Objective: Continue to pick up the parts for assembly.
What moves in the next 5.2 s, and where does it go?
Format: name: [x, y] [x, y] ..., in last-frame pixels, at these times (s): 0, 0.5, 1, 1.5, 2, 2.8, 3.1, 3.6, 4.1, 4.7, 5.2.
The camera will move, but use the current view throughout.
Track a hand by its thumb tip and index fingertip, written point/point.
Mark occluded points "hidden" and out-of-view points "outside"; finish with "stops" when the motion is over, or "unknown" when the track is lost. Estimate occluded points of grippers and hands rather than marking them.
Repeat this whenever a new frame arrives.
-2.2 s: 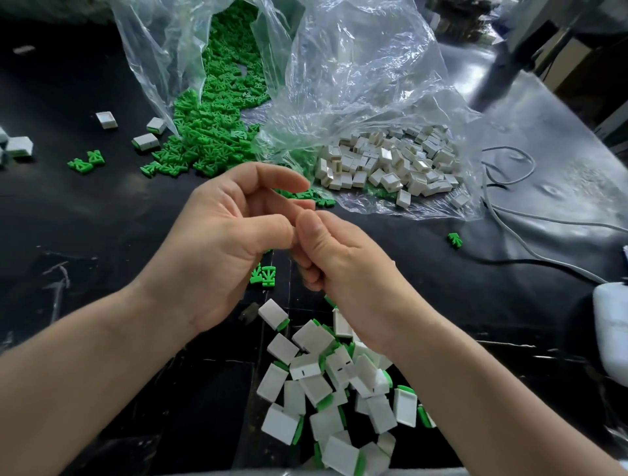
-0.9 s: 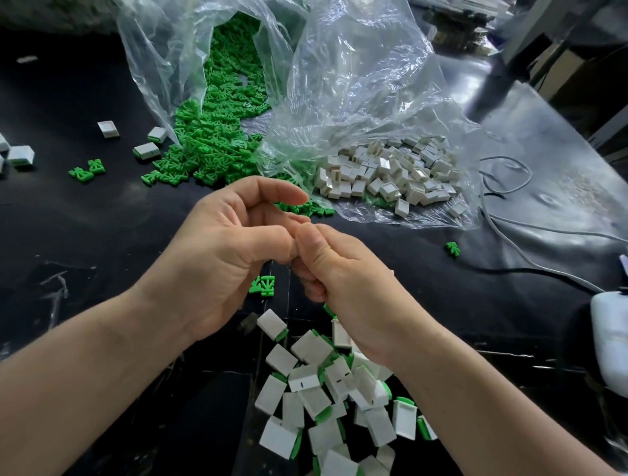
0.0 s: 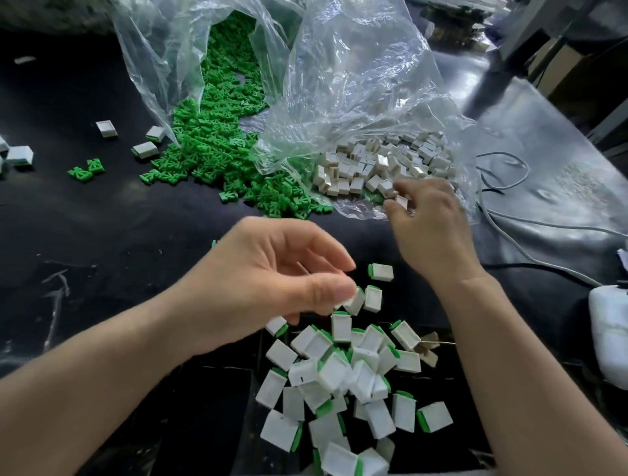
white plastic housing: [400, 203] [371, 214] [333, 229] [282, 248] [277, 215] [273, 212] [284, 210] [293, 220] [294, 236] [292, 236] [290, 250]
green plastic clip: hidden hidden hidden hidden [300, 252] [317, 220] [311, 221] [314, 218] [311, 241] [305, 237] [303, 252]
left hand: [376, 310]/[362, 270] [281, 208]/[281, 207] [262, 215]/[265, 207] [288, 234]/[289, 229] [276, 207]/[286, 196] [284, 223]/[292, 201] [288, 217]/[293, 207] [299, 225]/[299, 218] [310, 241]/[304, 230] [306, 247]/[302, 231] [308, 262]/[315, 219]
right hand: [386, 196]/[392, 176] [345, 204]/[355, 199] [272, 268]/[267, 228] [270, 260]/[287, 234] [283, 260]/[286, 233] [311, 220]/[309, 213] [305, 222]/[315, 210] [310, 218]/[329, 203] [304, 242]/[320, 222] [302, 234]/[306, 255] [300, 251]/[311, 268]

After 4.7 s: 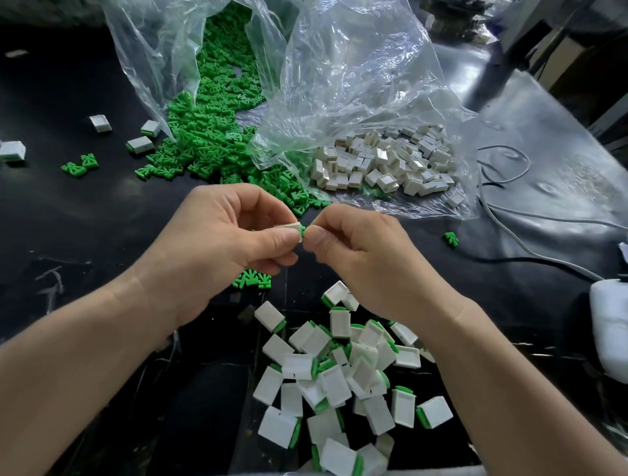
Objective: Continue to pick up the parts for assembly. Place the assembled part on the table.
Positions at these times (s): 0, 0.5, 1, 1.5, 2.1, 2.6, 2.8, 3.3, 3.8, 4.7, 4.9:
white plastic housing: [289, 231] [287, 245] [293, 209] [292, 207] [295, 221] [297, 231] [296, 237] [298, 241] [301, 244] hidden hidden
green plastic clip: [303, 232] [300, 247] [312, 208] [311, 202] [307, 214] [304, 222] [297, 229] [305, 230] [313, 231] hidden hidden
white plastic housing: hidden hidden hidden hidden hidden hidden hidden hidden hidden [321, 202] [275, 213]
left hand: [304, 241]/[299, 225] [306, 257]/[313, 213] [306, 233]/[313, 194] [317, 240]/[311, 212] [329, 234]/[320, 175] [296, 226]/[313, 179] [293, 234]/[310, 185] [300, 241]/[314, 188] [309, 234]/[320, 198] [302, 212]/[303, 206] [290, 218]/[290, 196]
right hand: [300, 229]/[304, 250] [298, 247]/[309, 264] [337, 186]/[298, 254] [325, 178]/[266, 228] [304, 203]/[244, 241] [310, 201]/[281, 240] [291, 208]/[278, 252] [290, 208]/[278, 242] [340, 172]/[319, 199] [311, 210]/[328, 193] [288, 224]/[290, 200]

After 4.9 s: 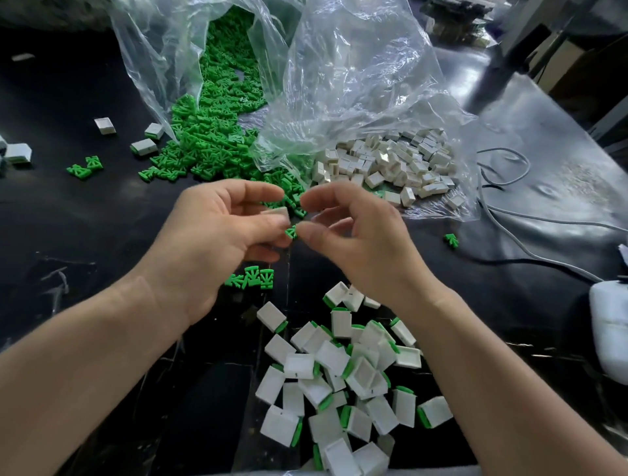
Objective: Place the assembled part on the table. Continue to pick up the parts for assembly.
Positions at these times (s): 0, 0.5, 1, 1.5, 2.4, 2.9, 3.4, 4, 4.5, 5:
white plastic housing: [278, 214] [281, 212] [290, 222] [297, 227] [298, 228] [298, 240] [309, 221] [306, 224] [304, 227] [302, 233]
green plastic clip: hidden [311, 238] [327, 212] [310, 219] [309, 225] [307, 241] [322, 213] [315, 220] [309, 219] [305, 225]
left hand: [292, 219]/[292, 198] [287, 216]/[289, 201] [304, 233]/[297, 216] [311, 238]/[305, 223] [311, 232]/[311, 220] [317, 254]/[328, 198] [318, 234]/[319, 181] [326, 243]/[326, 179] [304, 224]/[315, 179] [300, 231]/[319, 188]
right hand: [290, 226]/[292, 202] [303, 244]/[312, 236] [320, 222]/[310, 201] [311, 217]/[315, 211] [307, 219]/[308, 240] [308, 237]/[318, 257] [339, 184]/[276, 256] [309, 189]/[257, 235] [312, 205]/[288, 239] [311, 200]/[284, 251]

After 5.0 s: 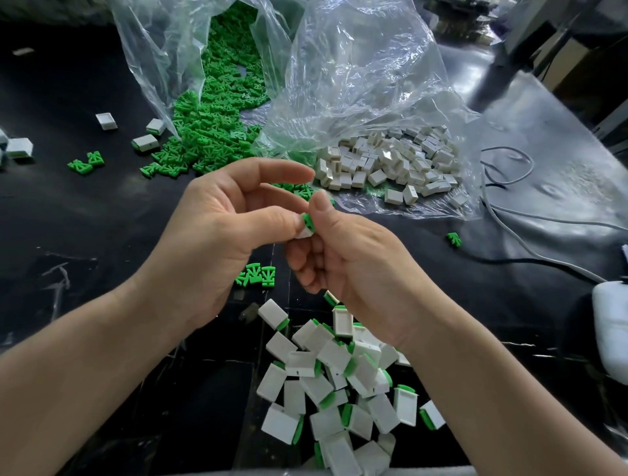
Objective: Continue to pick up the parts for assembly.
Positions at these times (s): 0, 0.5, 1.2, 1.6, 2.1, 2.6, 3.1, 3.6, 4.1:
white plastic housing: [304, 231] [304, 234] [299, 242] [326, 293] hidden hidden hidden hidden hidden
green plastic clip: [308, 222] [306, 222] [328, 263] [341, 289] hidden hidden hidden hidden hidden
white plastic housing: [410, 194] [410, 194] [410, 194] [370, 207] [328, 220] [293, 230] [289, 218] [299, 224] [300, 227]
green plastic clip: [320, 225] [320, 225] [320, 225] [320, 225] [320, 225] [320, 225] [327, 215] [334, 206] [326, 211]
left hand: [303, 228]/[322, 185] [301, 226]/[316, 191] [298, 239]/[312, 189] [350, 291]/[357, 252] [295, 215]/[300, 188] [309, 238]/[307, 225] [300, 232]/[301, 218] [312, 233]/[304, 221] [312, 233]/[307, 222]
right hand: [314, 197]/[287, 248] [313, 199]/[288, 256] [296, 200]/[284, 248] [376, 179]/[371, 183] [384, 175]/[374, 173] [311, 205]/[312, 213] [319, 224]/[332, 220] [330, 216]/[322, 190] [319, 221]/[320, 204]

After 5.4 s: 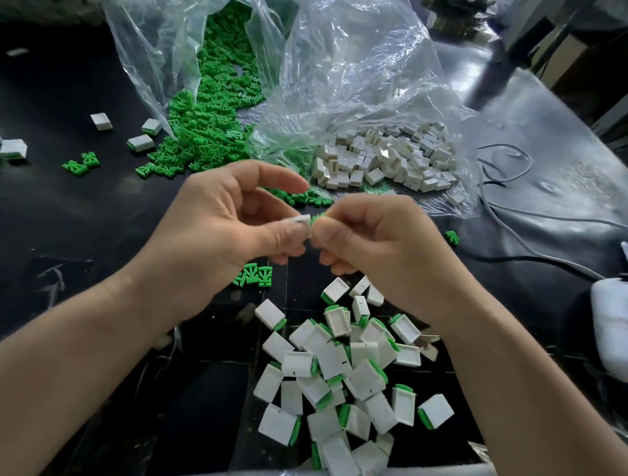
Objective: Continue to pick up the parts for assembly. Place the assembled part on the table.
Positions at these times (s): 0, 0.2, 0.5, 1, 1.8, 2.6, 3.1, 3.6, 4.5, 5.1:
white plastic housing: [299, 222] [304, 217] hidden hidden [297, 237] hidden hidden [304, 233] hidden hidden
green plastic clip: [315, 220] [321, 211] [316, 212] [309, 212] [300, 226] hidden hidden [313, 217] hidden hidden
white plastic housing: hidden [387, 197] [387, 197] [387, 197] [387, 197] [387, 197] [387, 197] [387, 197] [303, 230] [257, 199]
left hand: [314, 239]/[314, 193] [315, 231]/[321, 190] [320, 235]/[330, 211] [320, 229]/[323, 175] [299, 232]/[320, 185] [294, 243]/[310, 184] [288, 246]/[310, 186] [307, 229]/[305, 178] [299, 218]/[291, 201] [253, 197]/[255, 175]
right hand: [302, 223]/[311, 249] [345, 178]/[289, 243] [325, 185]/[278, 245] [317, 193]/[242, 240] [304, 199]/[270, 257] [288, 205]/[263, 244] [290, 203]/[250, 225] [337, 171]/[305, 252] [278, 241]/[293, 215] [293, 218]/[285, 196]

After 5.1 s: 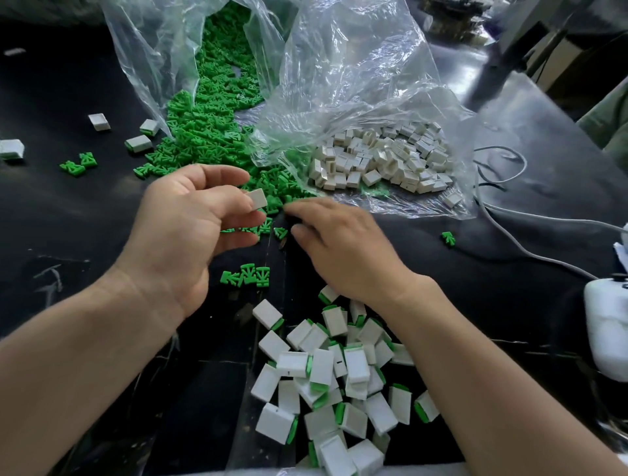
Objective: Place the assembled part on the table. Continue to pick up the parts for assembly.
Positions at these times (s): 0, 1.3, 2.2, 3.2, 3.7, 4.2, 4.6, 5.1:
white plastic housing: [255, 199] [292, 226] [284, 216] [295, 224] [295, 241] [306, 214] [299, 231] [308, 234]
green plastic clip: hidden [324, 208] [313, 215] [306, 220] [306, 238] [322, 207] [310, 229] [312, 225]
left hand: [251, 197]/[253, 176] [302, 239]/[301, 219] [305, 242]/[296, 212] [308, 236]/[306, 229] [316, 256]/[312, 250] [321, 239]/[327, 227] [315, 250]/[316, 181] [310, 229]/[313, 173]
right hand: [291, 219]/[283, 196] [312, 222]/[309, 185] [313, 214]/[309, 207] [304, 217]/[307, 238] [302, 236]/[315, 253] [329, 174]/[265, 234] [309, 195]/[292, 260] [304, 193]/[289, 253]

